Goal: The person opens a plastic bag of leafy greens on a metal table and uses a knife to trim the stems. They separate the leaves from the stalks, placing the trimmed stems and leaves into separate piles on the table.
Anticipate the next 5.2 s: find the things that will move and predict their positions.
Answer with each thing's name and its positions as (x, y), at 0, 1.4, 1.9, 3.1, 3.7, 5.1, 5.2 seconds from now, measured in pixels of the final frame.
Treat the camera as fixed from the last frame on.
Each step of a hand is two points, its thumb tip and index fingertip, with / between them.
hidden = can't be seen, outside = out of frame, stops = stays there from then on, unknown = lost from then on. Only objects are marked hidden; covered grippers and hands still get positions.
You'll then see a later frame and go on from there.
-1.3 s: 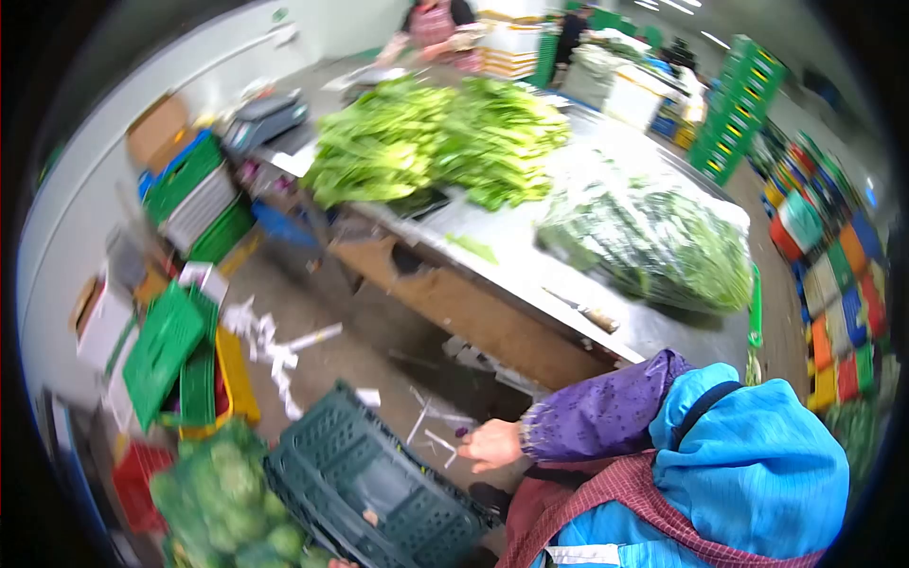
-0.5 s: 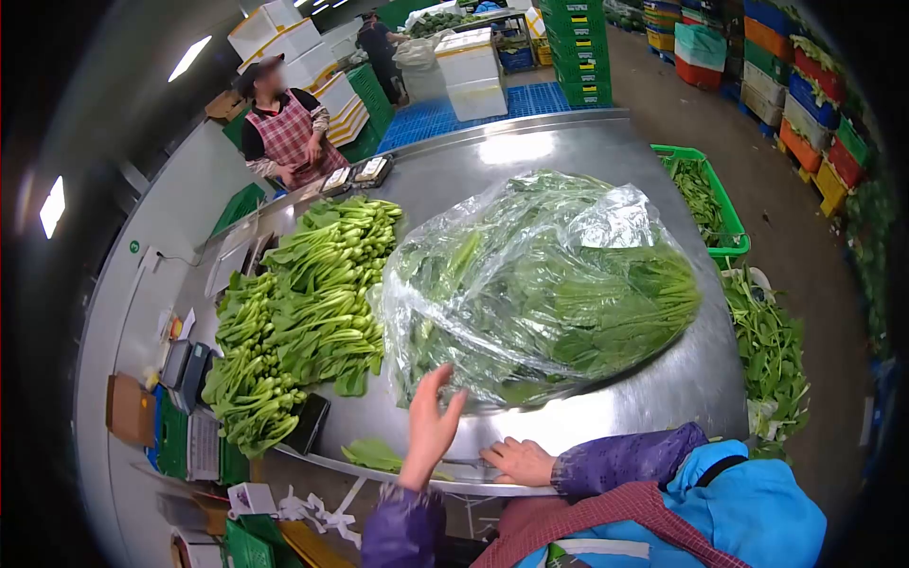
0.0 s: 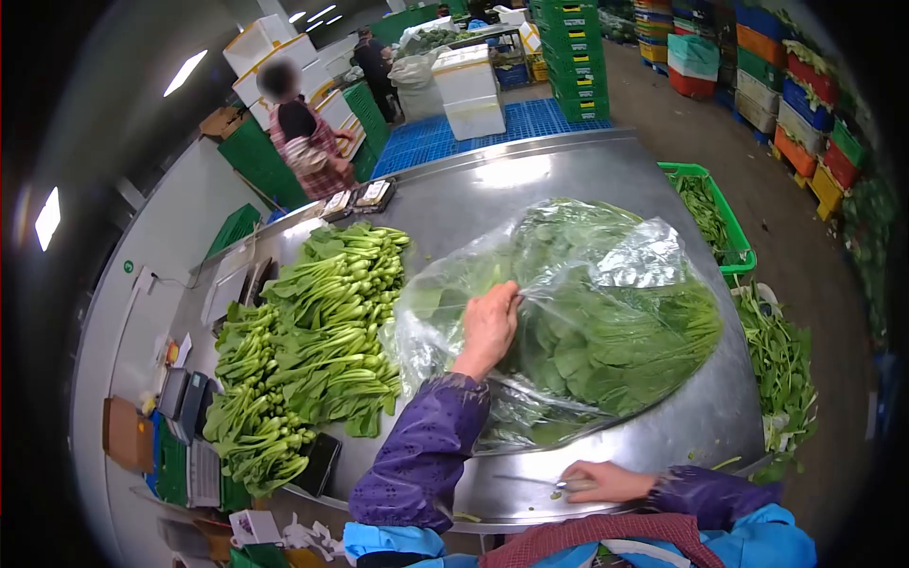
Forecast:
curved knife with wooden handle: (551, 486) (827, 341) (649, 307) hidden hidden (674, 430) (682, 436)
clear plastic bag of leafy greens: (557, 321) (554, 325) (556, 316) (569, 318) (551, 324) (572, 306) (569, 314)
left hand: (519, 301)/(515, 298) (349, 102)/(343, 107) (412, 47)/(401, 54) (418, 297)/(418, 284) (510, 429)/(462, 393) (491, 443)/(490, 409) (487, 467)/(487, 437)
right hand: (570, 498)/(564, 479) (818, 361)/(819, 357) (689, 305)/(699, 297) (678, 281)/(676, 275) (670, 308)/(666, 306) (668, 446)/(679, 439) (675, 452)/(689, 445)

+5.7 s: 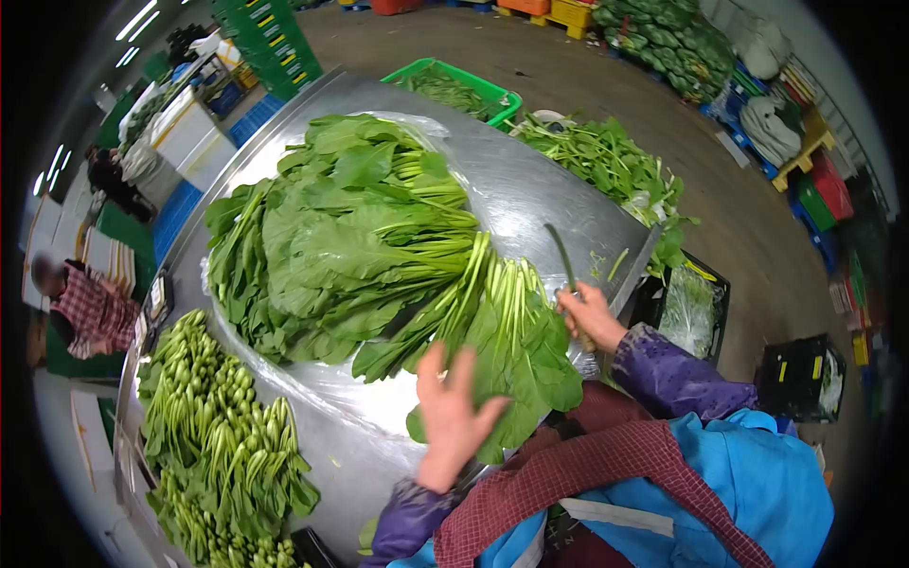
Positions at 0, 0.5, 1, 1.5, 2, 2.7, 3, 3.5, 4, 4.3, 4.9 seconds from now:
curved knife with wooden handle: (570, 277) (484, 350) (523, 253) (517, 305) (515, 315) (508, 251) (506, 230) (519, 308) (514, 272) (489, 260) (487, 349)
bunch of leafy green stalks: hidden hidden hidden (476, 366) (497, 364) (453, 377) (450, 394) (473, 362) (464, 392) (457, 407) (478, 395)
left hand: (498, 397)/(471, 350) (396, 366)/(431, 333) (427, 411)/(425, 390) (489, 370)/(474, 345) (501, 372)/(497, 356) (454, 375)/(454, 365) (457, 388)/(461, 377) (484, 358)/(482, 343) (479, 384)/(476, 370) (480, 392)/(476, 380) (489, 368)/(474, 354)
right hand: (557, 294)/(559, 295) (470, 330)/(472, 330) (510, 272)/(515, 268) (503, 348)/(495, 335) (526, 330)/(507, 316) (541, 243)/(540, 228) (499, 256)/(499, 245) (501, 339)/(496, 328) (519, 279)/(516, 265) (494, 288)/(497, 268) (507, 354)/(499, 337)

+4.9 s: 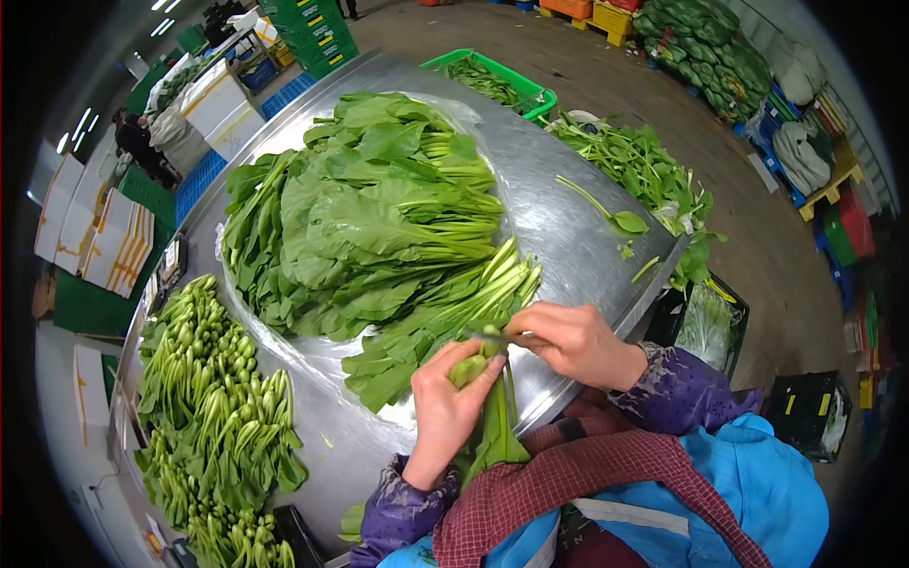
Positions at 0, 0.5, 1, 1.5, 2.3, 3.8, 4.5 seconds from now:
curved knife with wooden handle: (500, 338) (527, 328) (544, 290) (560, 250) hidden hidden hidden
bunch of leafy green stalks: (484, 386) (497, 373) (469, 419) (476, 415) (467, 391) (490, 419) (481, 415)
left hand: (499, 359)/(486, 342) (505, 371)/(499, 346) (495, 402)/(493, 389) (497, 393)/(496, 372) (490, 382)/(480, 372) (520, 418)/(506, 401) (512, 411)/(499, 391)
right hand: (521, 346)/(514, 327) (518, 368)/(496, 342) (543, 270)/(530, 256) (530, 297)/(535, 299) (584, 327)/(585, 320) (534, 270)/(528, 260) (526, 296)/(524, 284)

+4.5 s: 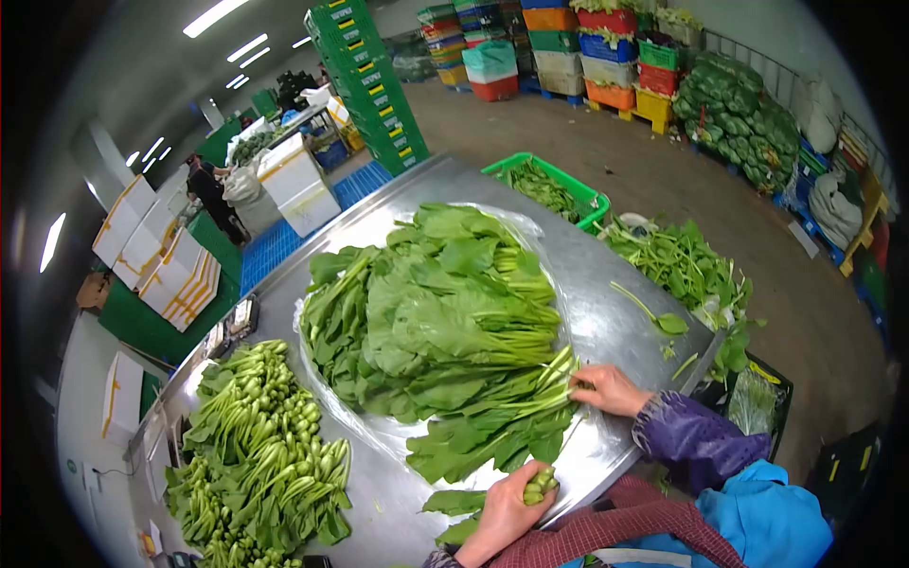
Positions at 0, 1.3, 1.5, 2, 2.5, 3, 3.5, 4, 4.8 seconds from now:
curved knife with wooden handle: hidden (529, 437) (570, 396) (580, 386) (591, 375) (602, 364) (577, 409) (583, 402) (636, 330)
bunch of leafy green stalks: (528, 491) (520, 473) (526, 470) (447, 482) (477, 485) (531, 463) (535, 454) (540, 471) (403, 481)
large leaf with long stem: hidden hidden (564, 473) (657, 358) stops
left hand: (556, 488)/(546, 472) (532, 449)/(525, 437) (540, 454)/(530, 442) (459, 475)/(449, 456) (500, 482)/(493, 464) (548, 461)/(549, 441) (562, 461)/(556, 444) (565, 477)/(564, 452) (337, 468)/(309, 418)
right hand: (576, 394)/(575, 384) (557, 436)/(542, 421) (576, 412)/(561, 393) (612, 362)/(601, 347) (589, 382)/(584, 372) (575, 401)/(578, 398) (584, 409)/(583, 395) (595, 409)/(582, 392) (643, 351)/(644, 342)

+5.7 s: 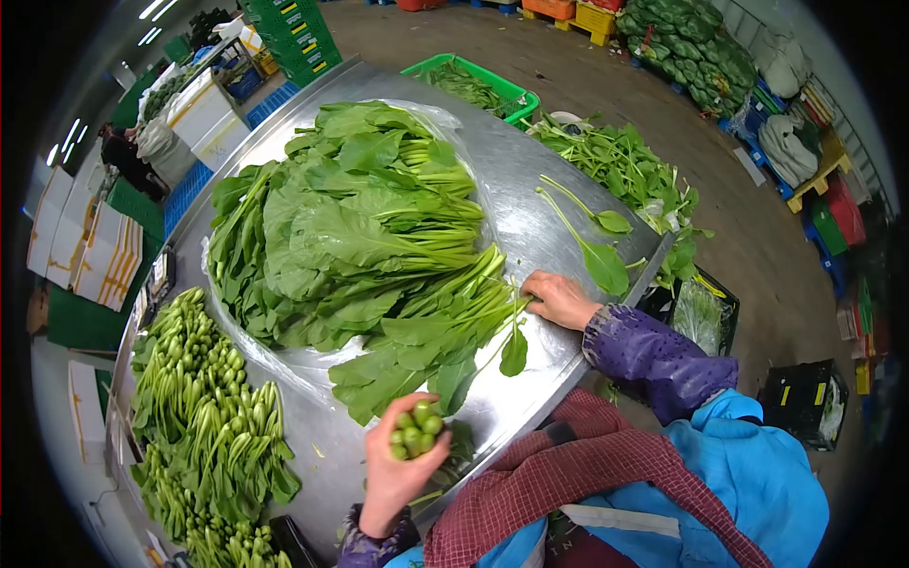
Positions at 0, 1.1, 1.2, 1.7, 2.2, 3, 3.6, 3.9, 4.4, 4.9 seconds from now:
curved knife with wooden handle: hidden (476, 368) (484, 367) (499, 286) (500, 304) (502, 346) (512, 338) (501, 365) (490, 288) (547, 244)
bunch of leafy green stalks: (419, 433) (471, 415) (475, 416) (455, 437) (476, 435) (488, 401) (497, 416) (486, 411) (454, 439) (442, 432)
left hand: (449, 437)/(432, 404) (494, 423)/(479, 390) (498, 425)/(484, 391) (480, 451)/(468, 407) (493, 446)/(484, 408) (510, 409)/(499, 370) (514, 427)/(513, 389) (506, 419)/(497, 383) (487, 455)/(463, 392) (465, 439)/(449, 397)
right hand: (531, 307)/(524, 293) (503, 370)/(493, 359) (507, 369)/(501, 361) (516, 294)/(515, 289) (513, 302)/(507, 291) (518, 355)/(507, 341) (517, 361)/(500, 345) (523, 365)/(508, 349) (509, 293)/(507, 289) (527, 285)/(523, 276)

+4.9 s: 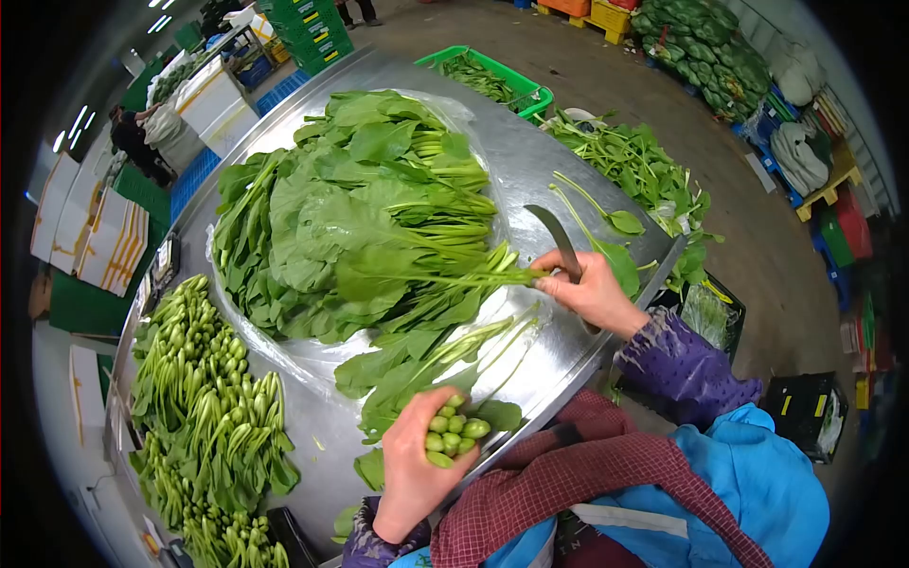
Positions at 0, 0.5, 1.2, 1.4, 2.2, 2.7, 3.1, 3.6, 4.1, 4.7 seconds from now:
curved knife with wooden handle: (561, 243) (558, 302) (538, 310) (535, 313) (519, 337) (521, 331) (509, 321) (496, 309) (508, 311) (525, 326)
bunch of leafy green stalks: (447, 433) (504, 402) (410, 426) (406, 431) (489, 407) (447, 445) (311, 471) (282, 477) (297, 489) (297, 489)
single leafy green stalk: hidden hidden hidden hidden hidden (422, 372) (422, 372) (421, 387) (408, 409) (426, 407)
left hand: (470, 441)/(456, 397) (525, 419)/(518, 367) (445, 438)/(410, 374) (440, 447)/(409, 388) (503, 418)/(500, 367) (471, 462)/(464, 412) (329, 482)/(279, 428) (315, 456)/(265, 435) (368, 448)/(347, 437) (467, 382)/(451, 366)
right hand: (539, 285)/(535, 274) (526, 342)/(516, 329) (528, 312)/(523, 305) (508, 324)/(507, 315) (520, 347)/(510, 328) (527, 343)/(525, 338) (487, 342)/(484, 330) (492, 343)/(493, 330) (495, 350)/(489, 339) (520, 331)/(512, 316)

